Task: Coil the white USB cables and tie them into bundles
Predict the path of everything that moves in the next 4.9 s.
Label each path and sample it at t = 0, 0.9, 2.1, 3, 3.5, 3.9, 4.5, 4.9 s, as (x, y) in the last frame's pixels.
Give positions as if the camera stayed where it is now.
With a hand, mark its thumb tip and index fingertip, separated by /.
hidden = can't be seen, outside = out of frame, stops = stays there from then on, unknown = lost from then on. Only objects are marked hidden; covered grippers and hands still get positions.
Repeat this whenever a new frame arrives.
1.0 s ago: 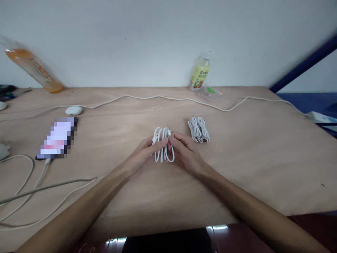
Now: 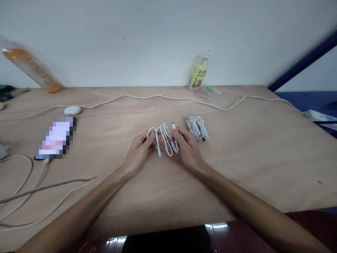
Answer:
left hand: (161, 130)/(159, 143) (158, 126)/(157, 143) (160, 133)/(156, 118) (162, 136)/(157, 122) (163, 140)/(161, 124) (164, 139)/(163, 124) (164, 137)/(163, 125) (164, 136)/(163, 125)
right hand: (168, 129)/(171, 142) (164, 134)/(162, 134) (172, 127)/(169, 138) (165, 132)/(160, 148) (165, 131)/(164, 146) (165, 132)/(167, 150) stops

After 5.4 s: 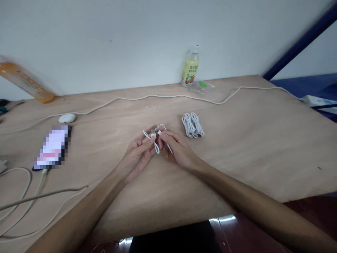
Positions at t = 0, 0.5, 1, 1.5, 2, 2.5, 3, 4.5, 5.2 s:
white USB cable: (158, 137) (158, 137) (161, 134) (161, 134) (158, 132) (158, 132) (158, 133) (162, 136) (164, 139)
left hand: (158, 136)/(158, 126) (156, 133)/(155, 133) (157, 134)/(149, 128) (158, 134)/(151, 134) (158, 135)/(158, 138) (158, 134)/(158, 135) (158, 133)/(159, 135) (151, 129)/(158, 137) (163, 141)/(152, 144)
right hand: (157, 132)/(162, 150) (157, 133)/(162, 150) (161, 129)/(163, 146) (160, 129)/(162, 144) (156, 135)/(160, 146) (156, 135)/(162, 147) (156, 134)/(161, 146) (169, 118)/(172, 135) (165, 122)/(164, 128)

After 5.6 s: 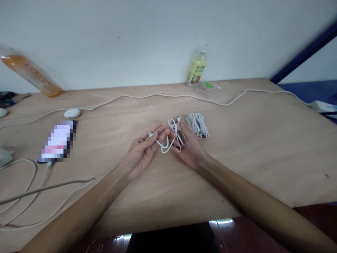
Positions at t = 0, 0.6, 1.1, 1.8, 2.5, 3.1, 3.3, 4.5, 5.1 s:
white USB cable: (171, 137) (168, 137) (166, 138) (165, 136) (165, 135) (168, 135) (165, 136) (163, 138) (166, 138)
left hand: (158, 132)/(160, 123) (156, 125)/(160, 142) (167, 140)/(159, 146) (159, 129)/(156, 144) (164, 135)/(161, 121) (175, 145)/(176, 139) (168, 139)/(173, 135) (165, 146)/(171, 135) (171, 150)/(178, 136)
right hand: (173, 117)/(172, 123) (173, 121)/(168, 126) (171, 121)/(166, 128) (170, 120)/(167, 127) (164, 127)/(168, 127) (163, 132)/(170, 132) (169, 125)/(173, 130) (160, 136)/(166, 131) (155, 142)/(169, 134)

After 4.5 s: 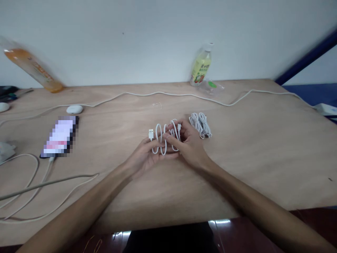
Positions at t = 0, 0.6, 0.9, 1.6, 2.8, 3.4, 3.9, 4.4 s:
left hand: (168, 145)/(173, 134) (174, 149)/(180, 135) (175, 154)/(180, 154) (182, 156)/(182, 169) (164, 135)/(172, 132) (173, 142)/(177, 132) (166, 136)/(172, 131) (165, 135)/(171, 133)
right hand: (163, 135)/(169, 130) (158, 140)/(171, 133) (155, 148)/(170, 137) (156, 145)/(170, 136) (165, 132)/(171, 131) (165, 133)/(176, 123) (171, 124)/(170, 125) (173, 119)/(171, 128)

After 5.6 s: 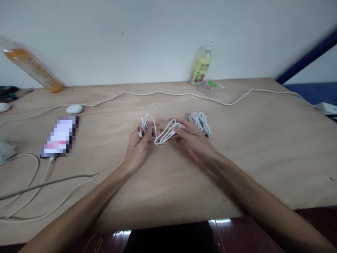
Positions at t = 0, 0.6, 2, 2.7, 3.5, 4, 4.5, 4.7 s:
white USB cable: (160, 132) (159, 133) (156, 137) (153, 133) (167, 138) stops
left hand: (157, 126)/(159, 127) (156, 126)/(159, 127) (143, 120)/(146, 122) (131, 116)/(130, 120) (169, 136)/(174, 133) (165, 135)/(174, 130) (165, 133)/(174, 129) (170, 140)/(175, 129)
right hand: (169, 127)/(168, 122) (171, 125)/(168, 121) (166, 137)/(162, 130) (172, 133)/(171, 135) (164, 131)/(168, 131) stops

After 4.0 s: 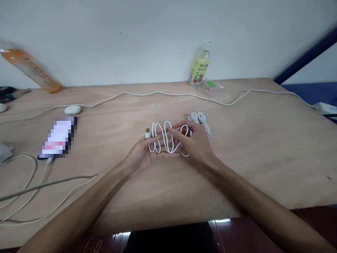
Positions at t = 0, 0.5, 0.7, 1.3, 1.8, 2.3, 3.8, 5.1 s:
white USB cable: (167, 138) (166, 138) (166, 138) (164, 134) (164, 133) (160, 130) (166, 130) (164, 128)
left hand: (163, 135)/(173, 130) (164, 134)/(173, 130) (168, 141)/(174, 130) (163, 135)/(168, 121) (167, 139)/(171, 127) (168, 136)/(168, 128) (157, 126)/(168, 123) (146, 120)/(159, 116)
right hand: (167, 128)/(170, 131) (165, 130)/(168, 130) (166, 130)/(168, 130) (173, 128)/(170, 114) (173, 120)/(164, 122) (166, 127)/(161, 130) (169, 122)/(162, 126) (176, 117)/(166, 127)

